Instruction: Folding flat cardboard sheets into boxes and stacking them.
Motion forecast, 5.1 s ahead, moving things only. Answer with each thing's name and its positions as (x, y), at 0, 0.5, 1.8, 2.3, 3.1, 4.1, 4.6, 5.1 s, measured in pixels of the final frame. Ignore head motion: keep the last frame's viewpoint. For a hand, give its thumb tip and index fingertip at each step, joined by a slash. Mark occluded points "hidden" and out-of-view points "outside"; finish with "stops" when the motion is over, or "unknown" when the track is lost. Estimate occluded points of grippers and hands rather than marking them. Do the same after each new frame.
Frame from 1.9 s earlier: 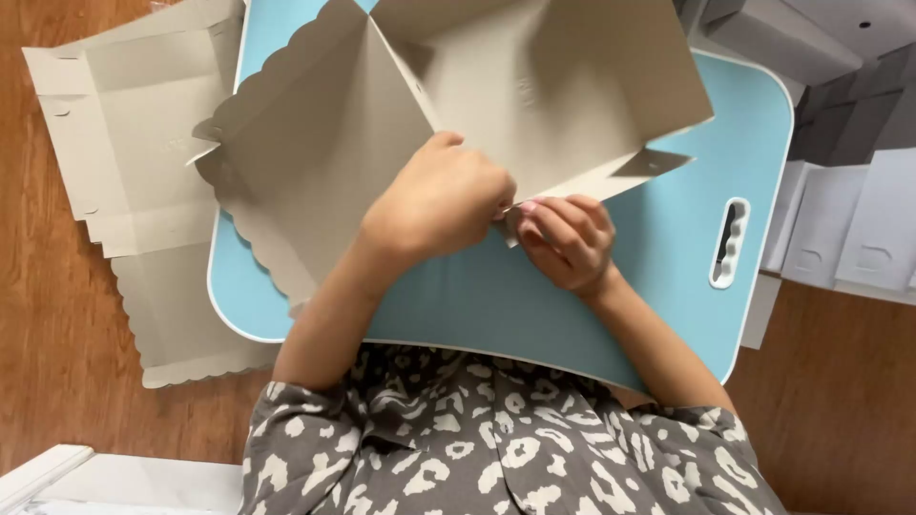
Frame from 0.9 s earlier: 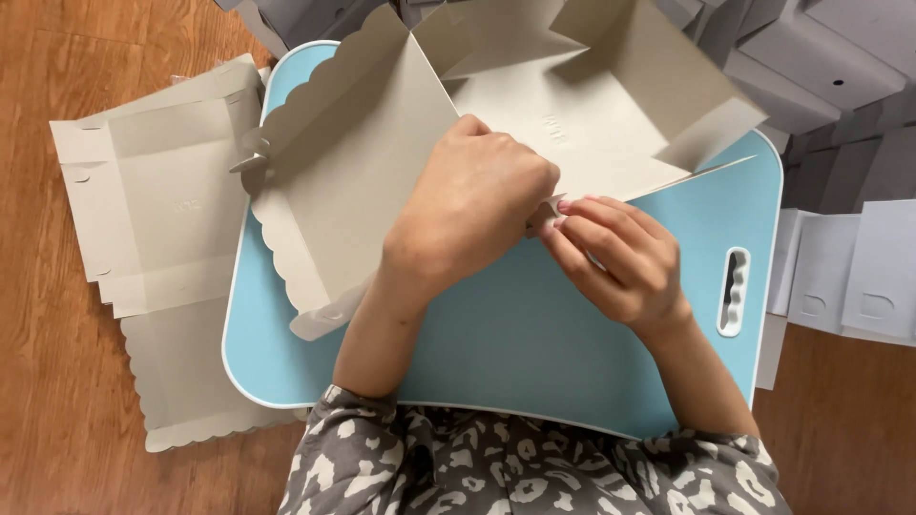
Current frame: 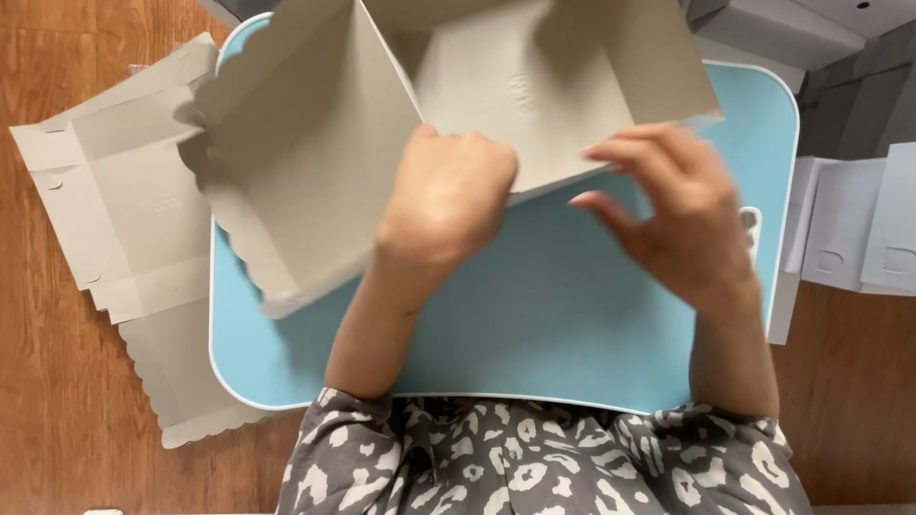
open cardboard box with scalloped lid: (422, 114) (383, 120) (361, 154) (356, 157) (353, 176) (523, 208) (520, 187) (499, 173)
left hand: (465, 193)/(485, 208) (490, 202)/(479, 157) (526, 166)/(534, 180) (558, 185)/(551, 208) (517, 232)/(530, 249) (574, 357)/(572, 370) (438, 390)/(472, 339) (322, 355)/(387, 259)
right hand: (572, 197)/(591, 155) (619, 153)/(617, 176) (612, 193)/(590, 200) (611, 169)/(594, 194) (563, 250)/(567, 246) outside/(490, 455) (740, 326)/(742, 259) (669, 353)/(629, 302)

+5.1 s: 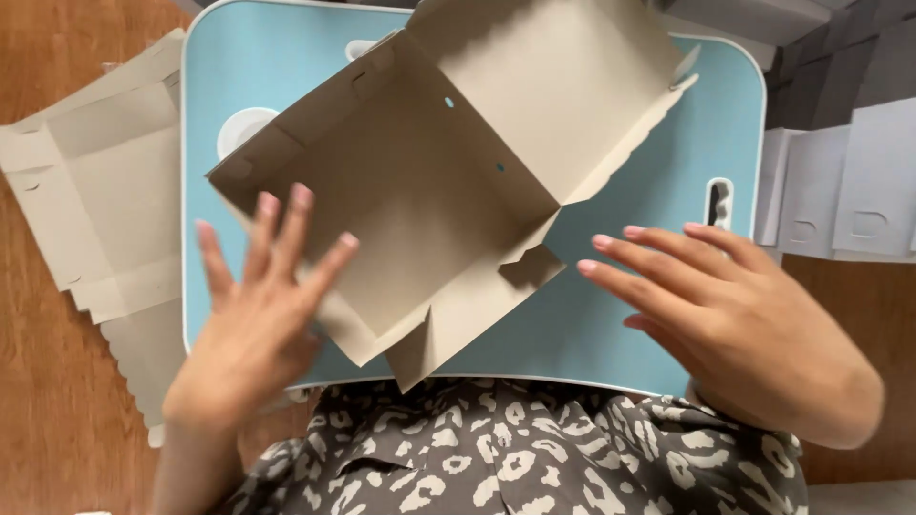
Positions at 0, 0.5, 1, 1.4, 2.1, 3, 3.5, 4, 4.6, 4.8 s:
open cardboard box with scalloped lid: (465, 150) (513, 94) (518, 114) (517, 137) (514, 141) (517, 146) (521, 144) (547, 130) (550, 142) (548, 144)
left hand: (295, 338)/(353, 237) (415, 267)/(421, 263) (431, 243)/(436, 236) (426, 253)/(455, 246) (438, 259)/(456, 250) (447, 259)/(442, 264) (485, 223)/(447, 205) (596, 194)/(647, 148) (589, 214)/(622, 188) (574, 215)/(617, 190)
right hand: (631, 317)/(587, 266) (460, 294)/(462, 298) (475, 263)/(481, 276) (474, 270)/(483, 290) (464, 259)/(469, 275) (473, 263)/(503, 220) (595, 189)/(583, 204) (617, 207)/(614, 222) (617, 215)/(614, 228) (620, 220)/(611, 232)

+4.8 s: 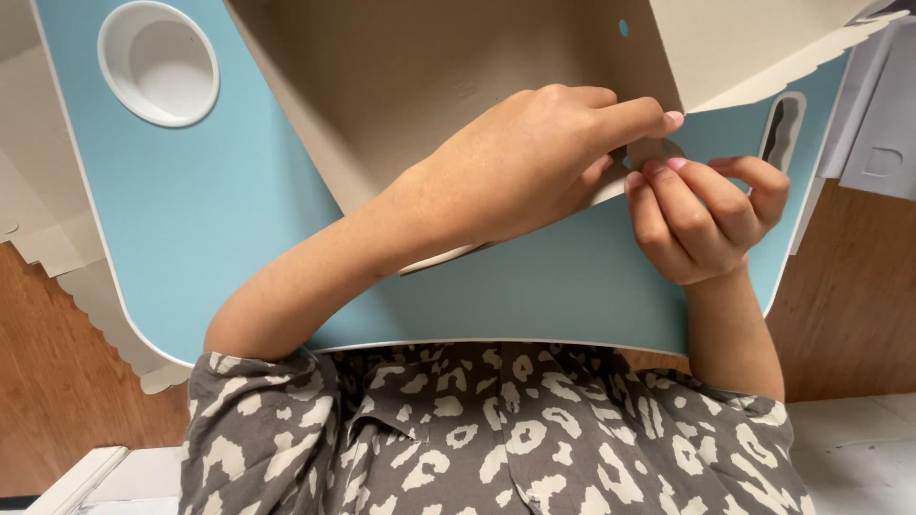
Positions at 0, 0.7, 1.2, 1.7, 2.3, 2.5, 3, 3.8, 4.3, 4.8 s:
open cardboard box with scalloped lid: (565, 57) (579, 60) (577, 69) (565, 93) (458, 102) (446, 97) (378, 83) (341, 106) (311, 120) (309, 126)
left hand: (595, 162)/(660, 128) (607, 157)/(635, 135) (626, 178)/(609, 152) (565, 227)/(581, 227) (312, 180)/(339, 178) (407, 209)/(425, 98) (478, 139)/(494, 182) (542, 215)/(506, 193) (562, 186)/(587, 202) (561, 202)/(576, 195)
right hand: (657, 169)/(642, 183) (655, 186)/(637, 195) (652, 159)/(638, 175) (612, 191)/(622, 195) (702, 198)/(709, 145) (699, 178)/(688, 179) (702, 127)/(723, 145) (642, 163)/(633, 171) (612, 224)/(619, 245) (616, 229)/(611, 250)

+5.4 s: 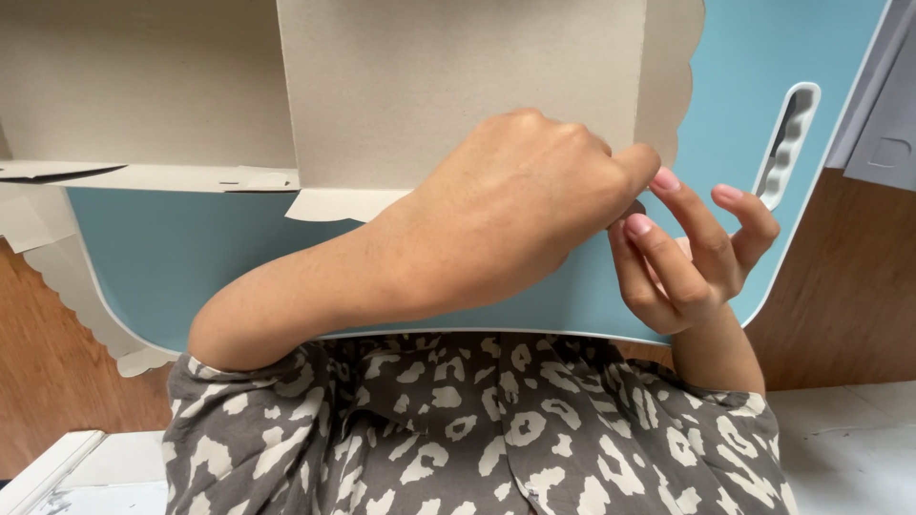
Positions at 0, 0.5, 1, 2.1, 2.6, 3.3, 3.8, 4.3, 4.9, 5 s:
open cardboard box with scalloped lid: (308, 93) (311, 96) (319, 99) (464, 160) (649, 143) (670, 76) (690, 86) (699, 81) (700, 71) (700, 70)
left hand: (560, 191)/(606, 189) (564, 191)/(595, 200) (631, 189)/(633, 197) (438, 400)/(461, 387) unknown
right hand: (646, 207)/(632, 231) (656, 221)/(633, 235) (660, 194)/(654, 215) unknown

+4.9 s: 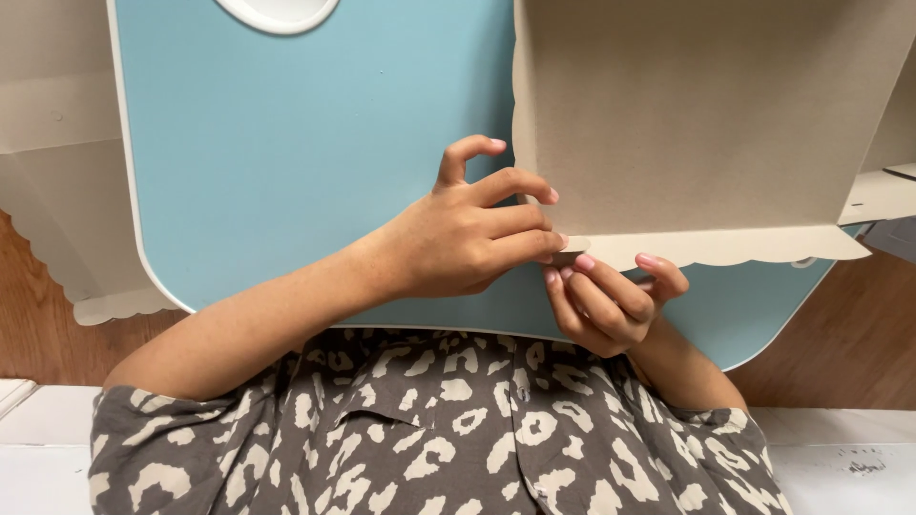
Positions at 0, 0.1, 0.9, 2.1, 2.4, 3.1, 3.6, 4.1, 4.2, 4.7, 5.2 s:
open cardboard box with scalloped lid: (766, 122) (765, 120) (736, 131) (842, 91) (682, 114) outside outside stops
closed white box: hidden hidden hidden hidden (815, 268) (815, 268) (815, 268) (824, 266) (809, 261) (782, 259) (820, 337)
left hand: (543, 226)/(552, 243) (548, 227)/(557, 238) (521, 231)/(550, 249) (465, 188)/(459, 200) (330, 155)/(336, 155) (620, 383)/(848, 347) (764, 309)/(803, 271) (770, 291)/(761, 254) (760, 269)/(754, 235) (741, 239)/(734, 189) (777, 316)/(813, 286)
right hand: (570, 266)/(552, 279) (570, 261)/(552, 276) (559, 259)/(555, 278) outside outside (812, 339)/(818, 330) (734, 288)/(722, 280) (739, 249)/(745, 266) (742, 246)/(748, 264) (751, 258)/(747, 267) (735, 342)/(735, 330)

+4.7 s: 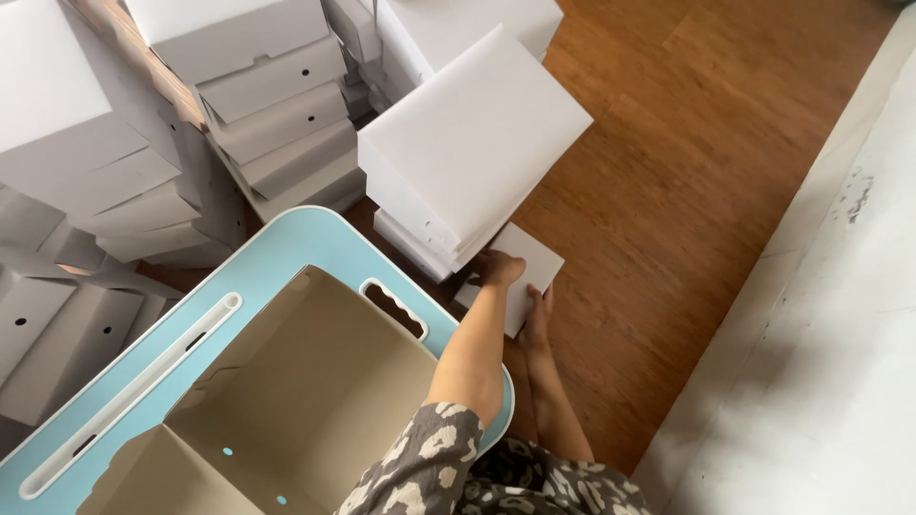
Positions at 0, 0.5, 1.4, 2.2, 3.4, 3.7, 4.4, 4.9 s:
open cardboard box with scalloped lid: (265, 422) (265, 422) (265, 422) (265, 422) outside outside outside outside
closed white box: (511, 278) (589, 281) outside outside hidden hidden hidden hidden
left hand: (519, 266)/(482, 251) (588, 276)/(577, 232) outside (456, 23)/outside outside/(318, 503) outside outside outside
right hand: (529, 272)/(551, 264) (621, 301)/(612, 293) outside outside outside (295, 483)/(237, 498) outside (97, 406)/(88, 363)

